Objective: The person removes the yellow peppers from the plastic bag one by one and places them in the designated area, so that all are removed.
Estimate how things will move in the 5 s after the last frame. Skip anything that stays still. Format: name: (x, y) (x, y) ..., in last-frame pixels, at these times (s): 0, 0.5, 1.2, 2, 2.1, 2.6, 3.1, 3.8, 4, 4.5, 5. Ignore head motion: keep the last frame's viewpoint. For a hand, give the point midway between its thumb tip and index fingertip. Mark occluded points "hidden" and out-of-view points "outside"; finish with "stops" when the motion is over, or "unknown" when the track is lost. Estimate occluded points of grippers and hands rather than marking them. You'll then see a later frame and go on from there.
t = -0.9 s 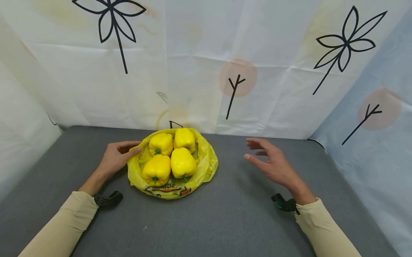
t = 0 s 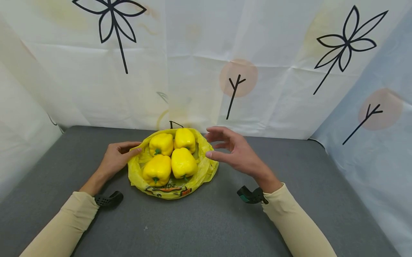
yellow bell pepper: (184, 163) (184, 163) (184, 163) (184, 163) (184, 163) (185, 162) (192, 152) (218, 134) (223, 136) (228, 140) (228, 141)
right hand: (206, 143) (193, 153) (186, 161) (184, 161) (184, 161) (185, 160) (192, 149) (220, 132) (225, 132) (230, 136) (230, 137)

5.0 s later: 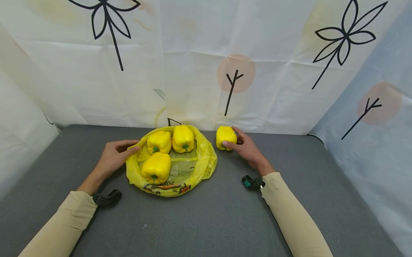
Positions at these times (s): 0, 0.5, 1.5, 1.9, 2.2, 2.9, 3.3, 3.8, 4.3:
right hand: (228, 134) (227, 134) (231, 131) (236, 126) (236, 122) (219, 118) (200, 121) (181, 134) (167, 148)

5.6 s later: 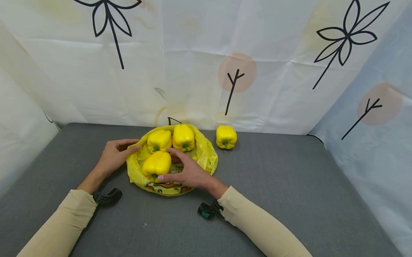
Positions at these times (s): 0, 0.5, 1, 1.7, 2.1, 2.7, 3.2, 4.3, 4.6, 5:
yellow bell pepper: (156, 166) (157, 166) (158, 165) (168, 151) (177, 145) (202, 141) (223, 132) (252, 127) (251, 132) (249, 138)
right hand: (163, 162) (162, 163) (163, 161) (174, 147) (184, 140) (207, 137) (229, 129) (258, 124) (258, 128) (255, 134)

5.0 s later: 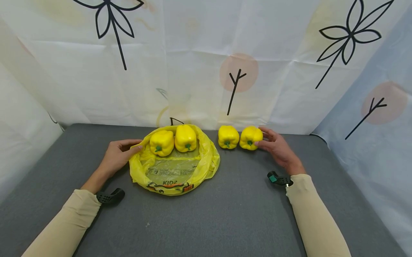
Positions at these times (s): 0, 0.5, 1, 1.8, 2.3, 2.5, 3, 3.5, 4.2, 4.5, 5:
right hand: (257, 134) (254, 136) (254, 136) (254, 137) (257, 136) (260, 133) (263, 128) (262, 121) (236, 113) (223, 109) (206, 105)

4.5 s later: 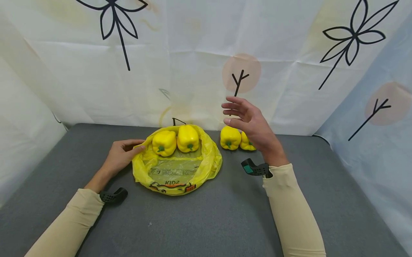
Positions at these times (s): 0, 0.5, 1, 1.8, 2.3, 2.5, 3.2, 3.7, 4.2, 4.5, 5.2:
yellow bell pepper: (188, 138) (188, 138) (188, 138) (188, 138) (188, 139) (187, 139) (187, 139) (186, 137) (188, 133) (189, 130) (208, 129)
right hand: (226, 109) (208, 106) (198, 115) (192, 128) (190, 132) (189, 133) (186, 136) (185, 134) (186, 129) (189, 127) (207, 127)

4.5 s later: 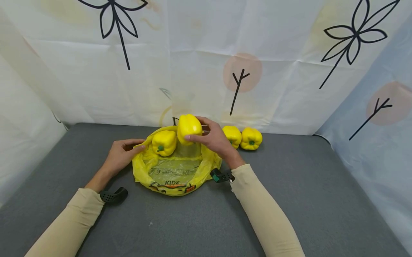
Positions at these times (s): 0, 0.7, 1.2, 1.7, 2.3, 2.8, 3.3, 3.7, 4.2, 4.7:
yellow bell pepper: (189, 129) (208, 129) (227, 130) (245, 128) (263, 122) (275, 127) (275, 134) (273, 139) stops
right hand: (189, 127) (208, 127) (228, 128) (245, 127) (265, 120) (276, 122) (277, 130) (274, 134) stops

